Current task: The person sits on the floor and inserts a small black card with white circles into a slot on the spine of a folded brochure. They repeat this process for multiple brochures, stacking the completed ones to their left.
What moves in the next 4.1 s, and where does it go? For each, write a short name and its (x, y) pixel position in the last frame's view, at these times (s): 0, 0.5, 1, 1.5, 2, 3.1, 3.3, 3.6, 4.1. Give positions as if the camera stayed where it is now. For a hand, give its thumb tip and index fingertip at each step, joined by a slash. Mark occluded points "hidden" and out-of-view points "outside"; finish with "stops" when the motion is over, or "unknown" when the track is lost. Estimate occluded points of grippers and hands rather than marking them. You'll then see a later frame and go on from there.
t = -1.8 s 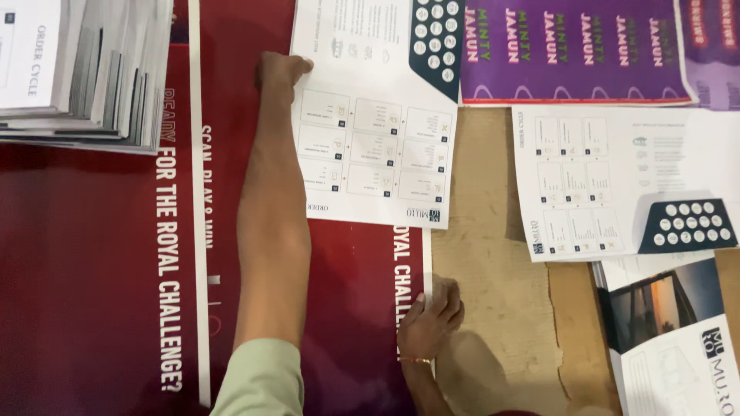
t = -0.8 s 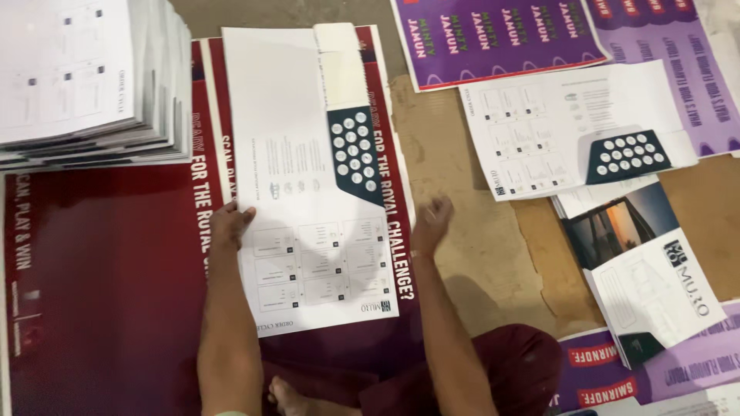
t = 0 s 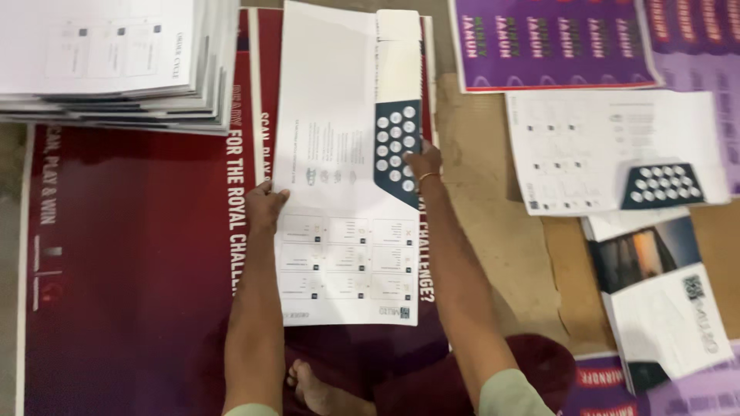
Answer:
stack of white brochures with dark pocket flaps: (349, 165) (324, 165) (321, 285) (314, 287) (309, 305) (324, 315) (330, 313) (335, 313) (326, 305)
left hand: (288, 189)/(276, 179) (197, 183)/(160, 154) (257, 270)/(265, 257) (260, 260)/(264, 246) (321, 291)/(316, 266) (361, 364)/(357, 357) (363, 377)/(359, 370) (360, 372)/(358, 365) (356, 342)/(354, 335)
right hand: (405, 155)/(412, 141) (422, 254)/(435, 238) (337, 333)/(346, 323) (331, 353)/(339, 346) (454, 402)/(462, 364) (402, 367)/(410, 360) (401, 367)/(409, 359) (400, 365)/(410, 357) (390, 360)/(391, 355)

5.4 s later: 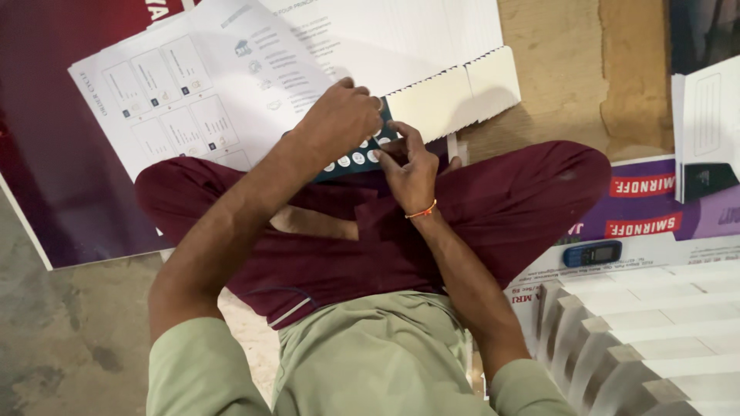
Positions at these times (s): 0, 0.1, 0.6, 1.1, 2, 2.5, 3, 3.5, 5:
stack of white brochures with dark pocket flaps: (298, 83) (297, 83) (302, 79) (298, 73) (304, 75) (310, 81) (305, 75) (301, 71) (319, 77)
left hand: (363, 130)/(359, 130) (361, 134)/(352, 127) (372, 134)/(363, 96) (375, 139)/(366, 89) (364, 127)/(379, 89) (363, 115)/(381, 79) (369, 118)/(374, 100) (354, 124)/(345, 120) (375, 135)/(369, 127)
right hand: (377, 153)/(393, 124) (373, 160)/(392, 122) (372, 178)/(375, 152) (418, 145)/(435, 119) (431, 142)/(448, 118) (428, 146)/(446, 120) (421, 146)/(437, 123) (386, 153)/(395, 137) (393, 153)/(409, 124)

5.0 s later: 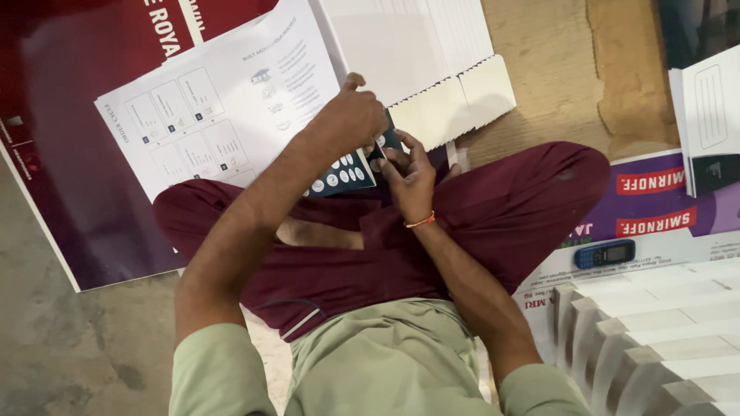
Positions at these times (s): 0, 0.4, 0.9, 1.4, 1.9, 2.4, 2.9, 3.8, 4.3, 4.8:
left hand: (365, 146)/(359, 138) (381, 125)/(362, 121) (373, 133)/(368, 105) (363, 138)/(355, 126) (351, 142)/(342, 129) (374, 147)/(385, 133) (405, 106)/(396, 94) (382, 142)/(373, 109) (376, 136)/(373, 92) (369, 133)/(377, 102)
right hand: (383, 161)/(397, 132) (367, 179)/(378, 143) (354, 199)/(352, 171) (397, 161)/(406, 142) (389, 161)/(392, 152) (390, 165)/(411, 140) (366, 192)/(376, 149) (433, 146)/(452, 122) (431, 146)/(449, 123) (429, 148)/(446, 125)

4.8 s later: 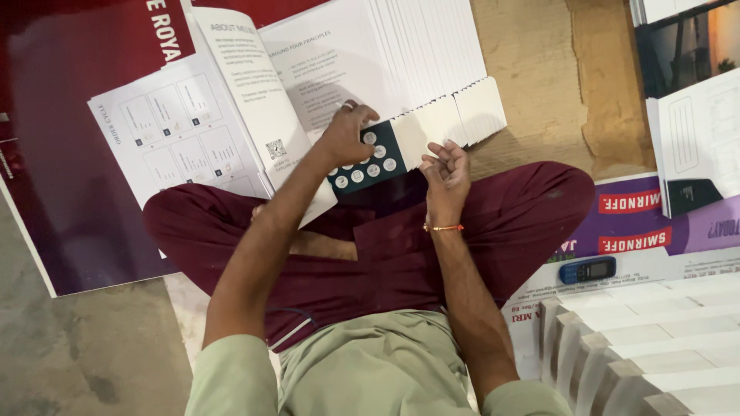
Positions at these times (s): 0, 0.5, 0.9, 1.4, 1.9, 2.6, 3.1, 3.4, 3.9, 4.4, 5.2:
left hand: (367, 145)/(375, 114) (368, 137)/(379, 107) (392, 125)/(377, 122) (378, 118)/(367, 113) (359, 140)/(350, 134) (320, 183)/(314, 176) (379, 141)/(380, 111) (378, 154)/(379, 145) (384, 153)/(372, 148) (356, 161)/(377, 149) (384, 137)/(389, 115)
right hand: (426, 163)/(443, 141) (426, 162)/(444, 140) (423, 163)/(437, 142) (424, 162)/(442, 140) (402, 168)/(410, 151) (371, 179)/(376, 170) (395, 166)/(413, 154) (391, 169)/(410, 147) (392, 170)/(407, 144) (373, 176)/(403, 143) (378, 197)/(383, 159)

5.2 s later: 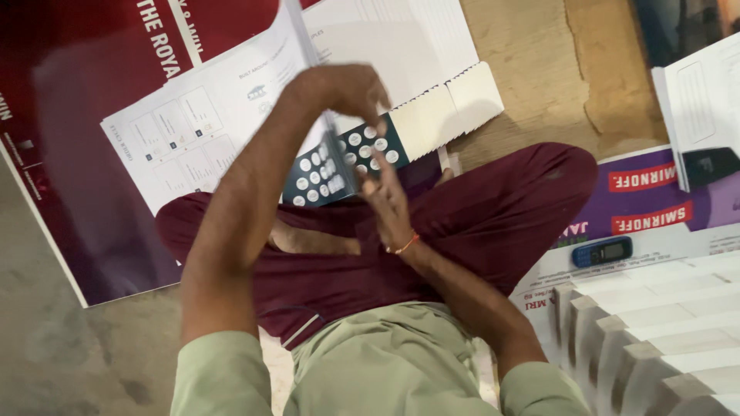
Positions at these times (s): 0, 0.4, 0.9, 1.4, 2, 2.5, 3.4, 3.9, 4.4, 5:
stack of white brochures with dark pocket flaps: (303, 104) (297, 103) (290, 106) (278, 111) (274, 101) (280, 106) (296, 103) (306, 100) (303, 108) (297, 102)
left hand: (376, 130)/(381, 110) (372, 130)/(367, 109) (388, 184)/(371, 116) (377, 155)/(361, 128) (341, 165)/(333, 159) (362, 140)/(353, 121) (356, 127)/(356, 128) (376, 171)/(370, 106) (367, 164)/(357, 138) (341, 172)/(336, 165)
right hand: (371, 186)/(376, 151) (346, 206)/(348, 176) (442, 154)/(464, 130) (438, 154)/(459, 130) (383, 163)/(387, 145) (394, 153)/(407, 142) (369, 179)/(356, 153) (347, 201)/(346, 175) (421, 160)/(436, 136) (392, 168)/(401, 151)

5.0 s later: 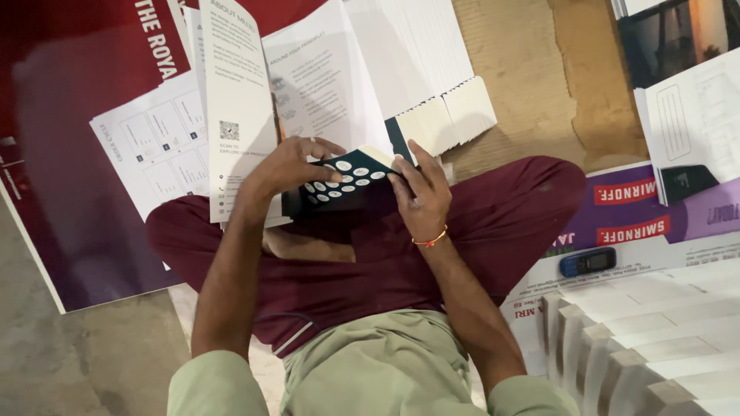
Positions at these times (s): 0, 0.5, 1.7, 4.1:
stack of white brochures with dark pocket flaps: (294, 111) (293, 110) (290, 120) (247, 153)
left hand: (337, 181)/(332, 174) (352, 165)/(346, 150) (364, 146)/(366, 143) (326, 208)/(309, 188)
right hand: (388, 176)/(397, 160) (395, 168)/(399, 166) (393, 169)/(402, 145) (247, 211)/(242, 206)

